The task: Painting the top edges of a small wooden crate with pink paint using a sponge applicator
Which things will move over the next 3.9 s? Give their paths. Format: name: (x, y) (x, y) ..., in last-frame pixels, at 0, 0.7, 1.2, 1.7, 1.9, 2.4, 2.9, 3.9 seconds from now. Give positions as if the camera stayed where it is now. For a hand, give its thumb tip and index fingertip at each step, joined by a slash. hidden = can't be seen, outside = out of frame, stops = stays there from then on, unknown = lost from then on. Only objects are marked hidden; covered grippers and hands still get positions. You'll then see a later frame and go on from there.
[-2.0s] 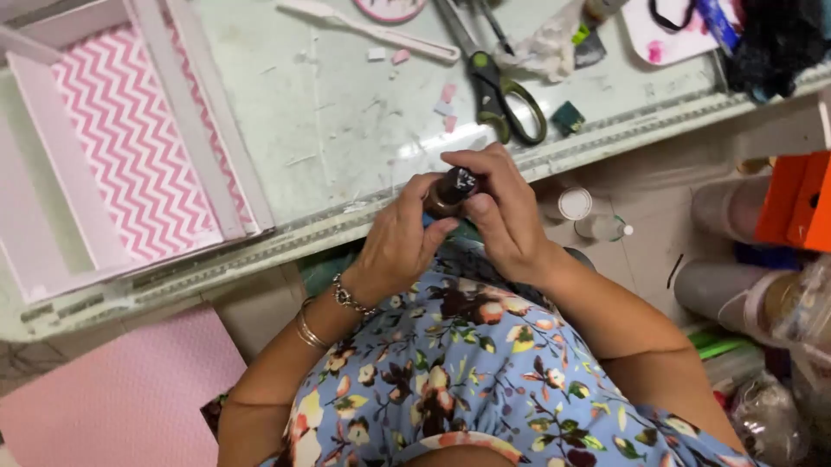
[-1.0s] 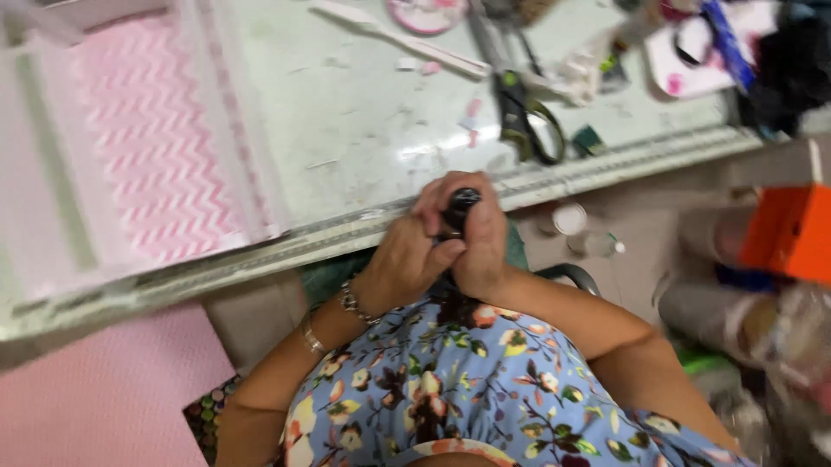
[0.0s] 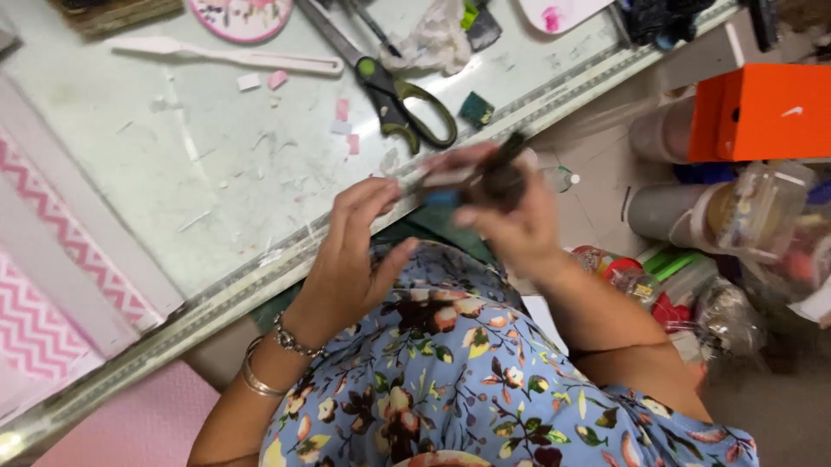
brown paint bottle with blue label: (478, 189) (651, 10) outside outside outside (552, 86) (529, 86) (529, 86)
black flip-top bottle cap: (504, 175) (609, 6) outside outside (600, 8) (575, 64) (565, 59) (565, 59)
left hand: (415, 241)/(397, 184) (413, 242)/(413, 212) (409, 237)/(408, 213) (410, 242)/(410, 216) (410, 237)/(410, 211) (428, 235)/(433, 205) (509, 115)/(517, 67) (351, 207)/(338, 180)
right hand: (444, 220)/(447, 159) outside unknown

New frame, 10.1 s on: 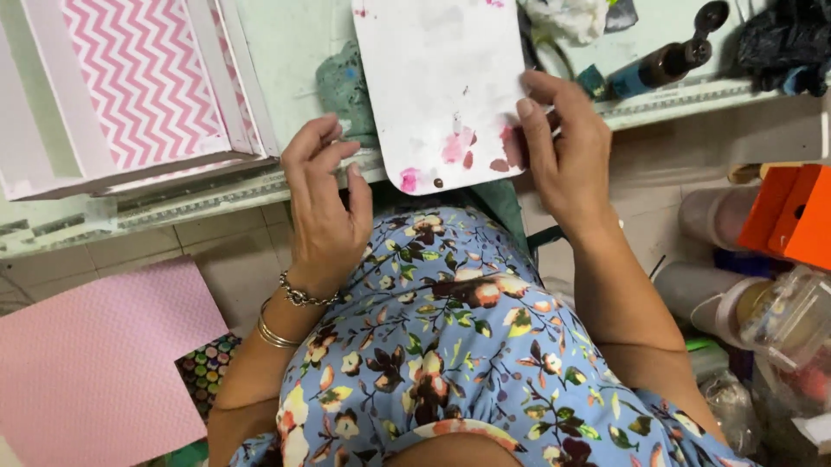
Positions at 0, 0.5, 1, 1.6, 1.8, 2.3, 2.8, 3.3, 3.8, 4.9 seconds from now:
brown paint bottle with blue label: (656, 69) (656, 67) (474, 219) (463, 231) (457, 254) (432, 291) (424, 299) hidden hidden (414, 285)
black flip-top bottle cap: (697, 49) (686, 44) (467, 198) (457, 217) (446, 247) (424, 273) (399, 303) (371, 337) (335, 303) (332, 321)
white paint-stained palette: (444, 78) (423, 88) stops
left hand: (350, 164)/(353, 143) (397, 190)/(377, 175) (456, 245)/(443, 167) (463, 243)/(442, 204) (461, 291)/(444, 236) (427, 301)/(407, 276) (412, 304)/(385, 290) (416, 413)/(386, 373) (392, 297)/(376, 335) (386, 292)/(365, 329)
right hand: (533, 101)/(537, 70) (616, 69)/(673, 39) (461, 232)/(471, 166) (449, 242)/(459, 188) (448, 272)/(440, 215) (420, 320)/(381, 293) (402, 327)/(403, 295) (373, 317)/(355, 269) (379, 335)/(351, 278) (403, 285)/(400, 296)

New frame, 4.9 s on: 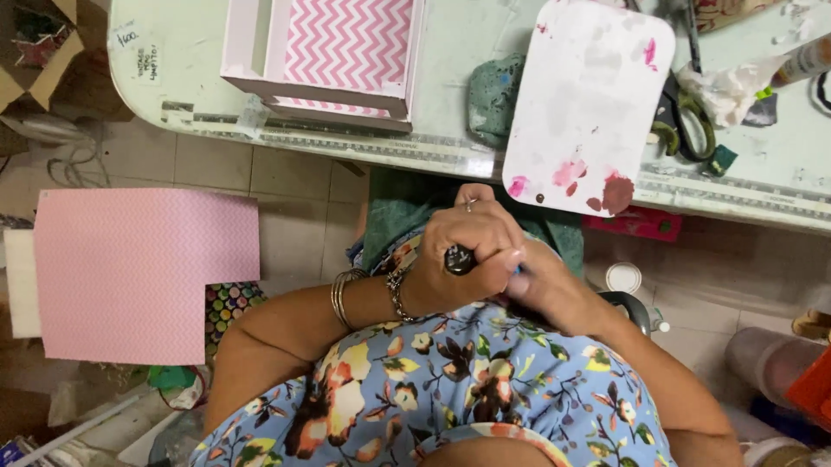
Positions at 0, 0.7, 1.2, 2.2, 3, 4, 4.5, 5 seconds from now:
brown paint bottle with blue label: (514, 270) (532, 248) (559, 251) (603, 234) (610, 210) outside outside outside
black flip-top bottle cap: (458, 259) (490, 246) (492, 219) (495, 178) hidden hidden (494, 169) (711, 190)
white paint-stained palette: (588, 106) (588, 106) (588, 106) (575, 120) (616, 106) (601, 98) stops
left hand: (522, 250)/(478, 281) (551, 276)/(517, 263) (531, 267)/(551, 246) (535, 159)/(515, 166) (576, 167)/(548, 175) (552, 162)/(533, 168) (529, 183)/(509, 152) (755, 254)/(751, 132)
right hand: (509, 263)/(497, 275) (508, 269)/(536, 227) (544, 266)/(563, 238) (577, 241)/(614, 215) (603, 216)/(617, 182) outside (638, 221)/(676, 210) (667, 209)/(701, 181)

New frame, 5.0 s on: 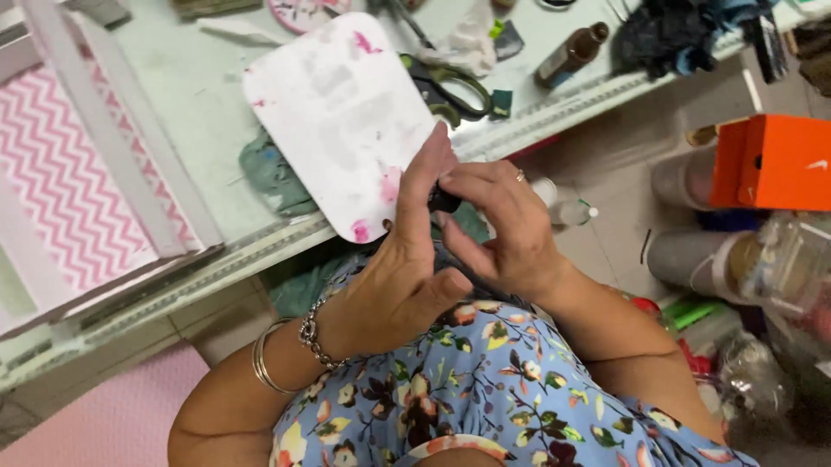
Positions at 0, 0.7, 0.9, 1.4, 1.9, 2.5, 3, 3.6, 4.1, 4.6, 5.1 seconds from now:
brown paint bottle with blue label: (570, 56) (570, 56) (551, 62) (440, 230) (441, 269) (465, 273) (582, 62) hidden hidden hidden hidden
black flip-top bottle cap: (443, 198) (597, 23) (585, 37) (483, 217) (501, 257) (512, 256) (629, 47) hidden hidden hidden hidden
small green sponge piece: (501, 104) (501, 104) (501, 104) (501, 104) (501, 104) (501, 104) (501, 104) (501, 104) (512, 144) (489, 182) (481, 186)
left hand: (459, 281)/(432, 140) (442, 258)/(447, 181) (438, 265)/(440, 191) (439, 260)/(445, 199) (449, 305)/(443, 243) (486, 300)/(457, 241) (378, 227)/(337, 194) (341, 191)/(300, 184) (330, 193)/(293, 182) stops
right hand: (443, 212)/(446, 180) (595, 40)/(612, 15) (560, 50)/(602, 34) (481, 257)/(506, 215) (505, 272)/(532, 254) (520, 251)/(519, 246) (631, 55)/(648, 57) (535, 85)/(547, 66) (510, 152)/(512, 111) (497, 186)/(502, 180) (500, 188)/(489, 181)

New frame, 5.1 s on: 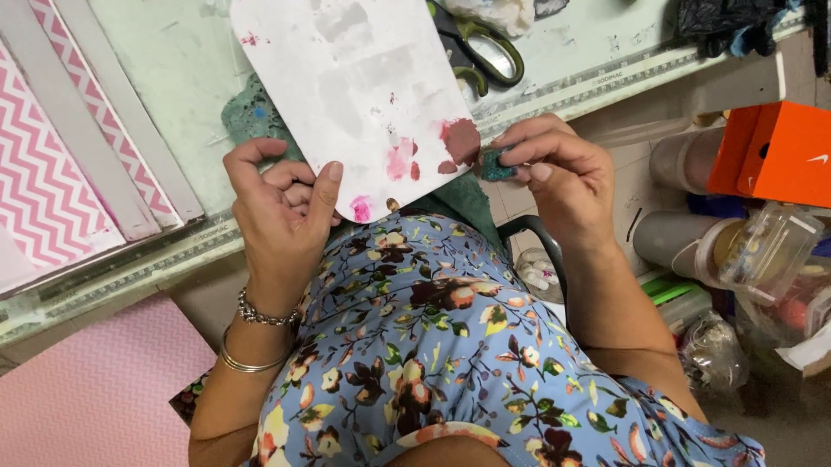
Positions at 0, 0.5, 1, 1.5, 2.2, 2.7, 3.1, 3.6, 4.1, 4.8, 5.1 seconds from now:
white paint-stained palette: (356, 93) (366, 114) (378, 120) (377, 121) (365, 105) (350, 123) (364, 139) (453, 94) (463, 74) stops
small green sponge piece: (496, 165) (470, 183) (397, 198) (399, 198) (404, 187) (523, 151) (510, 172) (493, 198) (476, 224) (445, 179) (363, 193)
black and green scissors: (473, 49) (473, 49) (473, 49) (473, 49) (473, 49) (473, 49) outside outside outside stops
wooden crate with pink chevron lining: (62, 153) (62, 153) (62, 153) (62, 153) (62, 153) (62, 153) (62, 153) (62, 153) (62, 153) (96, 178) (110, 182)
left hand: (334, 167)/(286, 152) (341, 160)/(310, 157) (346, 158)/(313, 161) (347, 156)/(311, 161) (347, 150)/(313, 159) (352, 182)/(330, 173) (347, 197)/(330, 169) (437, 160)/(396, 116) (386, 211)/(335, 135) (211, 255)/(137, 281) (253, 271)/(201, 282)
right hand: (520, 170)/(508, 161) (467, 192)/(477, 180) (413, 204)/(400, 196) (418, 203)/(404, 194) (412, 202)/(400, 189) (525, 153)/(527, 144) (441, 54)/(438, 48) outside (493, 223)/(490, 210) (454, 183)/(453, 179) (372, 199)/(379, 188)

